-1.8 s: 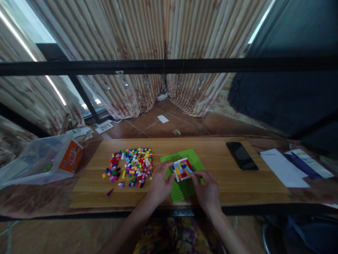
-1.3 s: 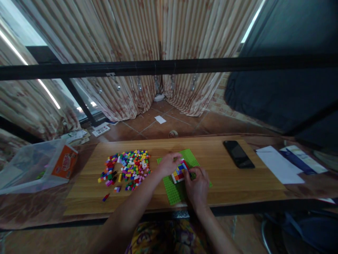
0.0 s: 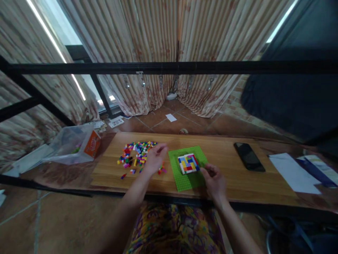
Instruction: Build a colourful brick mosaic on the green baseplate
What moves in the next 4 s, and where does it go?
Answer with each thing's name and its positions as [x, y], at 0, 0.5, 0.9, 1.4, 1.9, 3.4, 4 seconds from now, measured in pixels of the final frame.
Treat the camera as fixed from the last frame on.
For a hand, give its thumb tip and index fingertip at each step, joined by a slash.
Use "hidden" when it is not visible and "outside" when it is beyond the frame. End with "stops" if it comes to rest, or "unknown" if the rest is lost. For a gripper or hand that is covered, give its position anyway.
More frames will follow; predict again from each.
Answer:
purple brick: hidden [163, 171] [187, 165] [185, 156] [181, 156] stops
long yellow brick: [135, 162] [135, 162] [135, 162] [135, 162] [135, 162] [135, 162] [146, 160]
left hand: [167, 149]/[169, 147] [151, 175]/[153, 173] [165, 173]/[168, 169] [175, 159]/[177, 155] [179, 155]/[183, 157] [131, 167]/[132, 164] [148, 162]/[150, 158]
right hand: [201, 167]/[204, 166] [165, 171]/[163, 172] [191, 166]/[186, 164] [187, 154]/[184, 157] [183, 155]/[181, 158] unknown

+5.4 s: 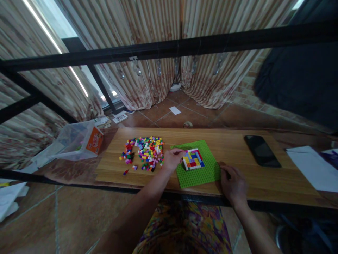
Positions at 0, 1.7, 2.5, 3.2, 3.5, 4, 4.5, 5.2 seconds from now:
left hand: [185, 152]/[185, 153] [120, 163]/[121, 158] [132, 160]/[133, 161] [179, 156]/[179, 158] [184, 155]/[187, 154] [185, 159]/[185, 158] [181, 157]/[181, 155] [181, 155]/[184, 152]

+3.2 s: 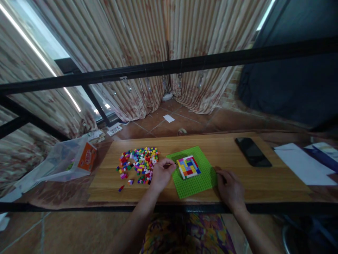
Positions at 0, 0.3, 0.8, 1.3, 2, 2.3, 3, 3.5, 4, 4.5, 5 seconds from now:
left hand: [175, 165]/[175, 167] [179, 164]/[183, 162] [181, 168]/[181, 167] [177, 166]/[177, 164] [177, 164]/[180, 161] [177, 164]/[181, 161] [130, 170]/[134, 164] [136, 171]/[139, 167] [176, 184]/[179, 183] [176, 175]/[177, 167] [179, 177]/[180, 163]
right hand: [219, 176]/[216, 173] [219, 175]/[216, 173] [200, 174]/[196, 168] [186, 162]/[182, 162] [182, 162]/[180, 160] [182, 162]/[180, 160] [195, 164]/[195, 163] [187, 170]/[188, 169] [179, 182]/[175, 180] [186, 164]/[183, 164] [184, 162]/[181, 162]

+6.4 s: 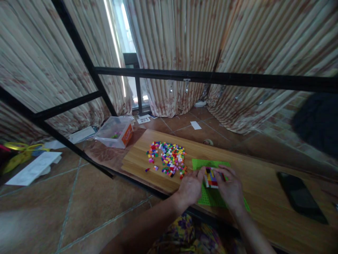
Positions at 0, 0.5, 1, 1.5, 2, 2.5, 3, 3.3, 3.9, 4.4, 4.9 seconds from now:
small white brick: hidden hidden hidden hidden hidden hidden hidden hidden [177, 166] [172, 175] [167, 182]
small green brick: hidden hidden hidden hidden hidden hidden hidden hidden [181, 168] [175, 176] [170, 184]
left hand: [198, 185]/[203, 168] [160, 157]/[162, 153] [165, 160]/[164, 153] [169, 156]/[169, 153] [171, 154]/[166, 153] [170, 155]/[169, 155] [172, 156]/[170, 155] [170, 156]/[170, 155] [176, 167]/[179, 166] [179, 179]/[178, 182] [173, 184]/[172, 190]
right hand: [216, 171]/[214, 170] [223, 190]/[222, 189] [216, 191]/[215, 190] [217, 192]/[215, 190] [216, 192]/[214, 190] [218, 194]/[216, 192] [217, 195]/[215, 194] [217, 195]/[214, 193] [183, 163]/[181, 166] [178, 175]/[177, 177] [177, 178]/[175, 181]

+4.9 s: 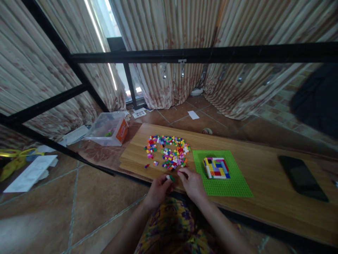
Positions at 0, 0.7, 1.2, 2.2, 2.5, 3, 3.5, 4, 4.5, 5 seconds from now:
left hand: [175, 179]/[174, 185] [178, 181]/[177, 186] [171, 175]/[170, 179] [199, 171]/[200, 166] [203, 166]/[209, 156] [201, 167]/[214, 159] [209, 166]/[212, 160] [187, 169]/[195, 155] [165, 176]/[166, 166] [167, 176]/[168, 167]
right hand: [179, 172]/[177, 174] [174, 176]/[172, 181] [174, 156]/[173, 157] [222, 165]/[220, 167] [218, 164]/[216, 166] [215, 164]/[214, 167] [215, 163]/[213, 166] [225, 174]/[221, 175] [183, 174]/[179, 174] [186, 169]/[181, 168]

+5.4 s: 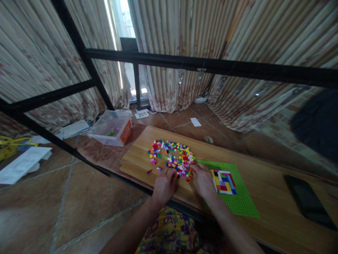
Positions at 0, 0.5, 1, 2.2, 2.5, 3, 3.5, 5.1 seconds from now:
green baseplate with brick mosaic: [227, 186] [227, 186] [227, 186] [227, 186] [222, 184] [220, 184] [220, 186] [224, 189]
left hand: [173, 178]/[177, 175] [173, 178]/[177, 175] [173, 178]/[177, 175] [217, 182]/[222, 178] [212, 170]/[216, 166] [218, 170]/[221, 171] [217, 170]/[220, 171] [164, 153]/[166, 154]
right hand: [195, 171]/[188, 168] [191, 169]/[190, 171] [191, 175]/[190, 177] [234, 180]/[228, 178] [223, 171]/[219, 171] [225, 171]/[219, 172] [223, 170]/[220, 169] [233, 180]/[228, 176]

